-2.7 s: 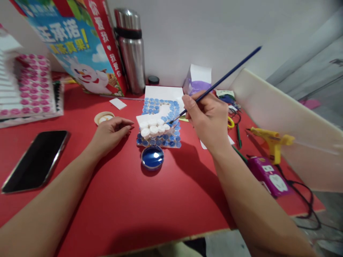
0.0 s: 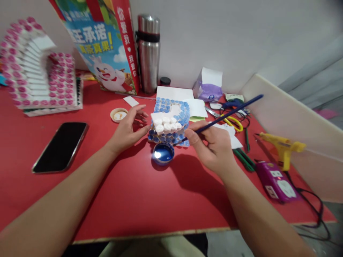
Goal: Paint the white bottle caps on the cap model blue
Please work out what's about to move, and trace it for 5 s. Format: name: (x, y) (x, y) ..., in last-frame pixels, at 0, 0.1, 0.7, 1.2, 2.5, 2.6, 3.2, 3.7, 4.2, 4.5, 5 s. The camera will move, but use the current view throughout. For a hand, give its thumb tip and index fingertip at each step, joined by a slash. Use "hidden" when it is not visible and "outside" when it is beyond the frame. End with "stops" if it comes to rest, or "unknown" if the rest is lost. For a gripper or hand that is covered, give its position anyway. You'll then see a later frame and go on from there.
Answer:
long blue paintbrush: (217, 121) (222, 119) (241, 110) (238, 113) (235, 112) (241, 111) (241, 110) (240, 111) (238, 112) (240, 111) (237, 112)
left hand: (150, 127)/(147, 107) (150, 127)/(147, 107) (152, 133)/(153, 109) stops
right hand: (184, 130)/(187, 141) (186, 128)/(189, 140) (213, 106)/(208, 118) (203, 113)/(200, 122) (206, 110)/(202, 121) stops

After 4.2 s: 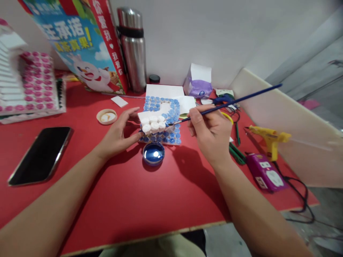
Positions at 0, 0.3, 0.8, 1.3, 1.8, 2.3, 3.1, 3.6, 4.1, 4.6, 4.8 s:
long blue paintbrush: (222, 106) (224, 105) (221, 106) (221, 108) (223, 108) (221, 103) (223, 109) (185, 121) (181, 121) (198, 115) (198, 115)
right hand: (192, 107)/(190, 119) (192, 105)/(191, 118) (191, 106)/(190, 118) (191, 106)/(190, 119) (191, 107)/(189, 120) (187, 105)/(185, 116) (186, 113)/(186, 127) (155, 137)/(161, 144) (155, 136)/(161, 144) (168, 126)/(171, 136) (168, 127)/(171, 136)

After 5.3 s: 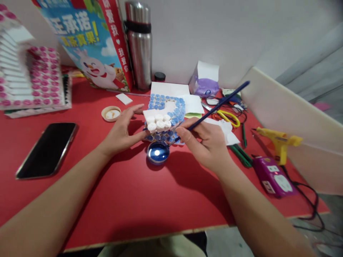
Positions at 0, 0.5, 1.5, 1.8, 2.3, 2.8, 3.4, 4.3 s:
long blue paintbrush: (207, 114) (237, 68) (210, 66) (209, 66) (209, 68) (209, 70) (212, 66) (208, 68)
right hand: (175, 127)/(177, 136) (204, 67)/(203, 99) (178, 75)/(188, 102) (176, 76)/(187, 103) (177, 77)/(189, 102) (179, 80)/(190, 102) (176, 80)/(188, 102) (177, 82)/(188, 101)

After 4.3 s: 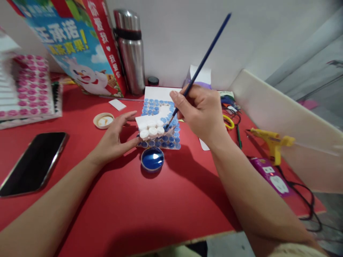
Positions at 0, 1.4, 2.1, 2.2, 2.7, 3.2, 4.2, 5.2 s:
long blue paintbrush: (196, 74) (223, 89) (219, 92) (227, 91) (220, 97) (218, 101) (217, 102) (217, 104)
left hand: (142, 137)/(137, 112) (145, 140)/(143, 116) (148, 139)/(143, 116) stops
right hand: (166, 89)/(179, 106) (178, 98)/(179, 116) (176, 102)/(178, 118) (178, 100)/(179, 116) (181, 102)/(182, 118) (179, 107)/(181, 122) (181, 106)/(182, 120) (184, 102)/(187, 118)

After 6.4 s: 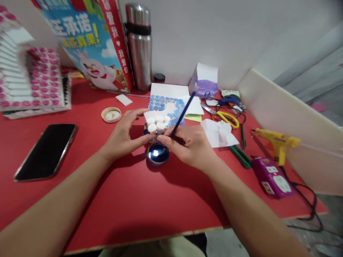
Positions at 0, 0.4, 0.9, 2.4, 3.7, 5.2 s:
long blue paintbrush: (181, 118) (201, 108) (205, 107) (234, 103) (242, 106) (238, 100)
right hand: (154, 136)/(164, 146) (166, 122)/(174, 135) (170, 119)/(178, 132) (187, 106)/(188, 118) (182, 111)/(183, 122) (190, 104)/(190, 116)

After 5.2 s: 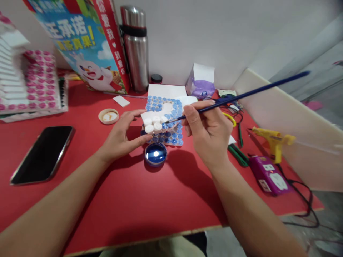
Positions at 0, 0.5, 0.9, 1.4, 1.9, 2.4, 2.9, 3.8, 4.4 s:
long blue paintbrush: (230, 99) (230, 100) (226, 99) (221, 100) (223, 99) (217, 101) (224, 99) (219, 102) (225, 100)
right hand: (184, 104)/(185, 116) (184, 104)/(185, 117) (183, 104)/(184, 118) (188, 97)/(189, 113) (187, 96)/(189, 112) (185, 98)/(188, 112) (189, 96)/(191, 112) (185, 98)/(189, 114) (188, 99)/(190, 115)

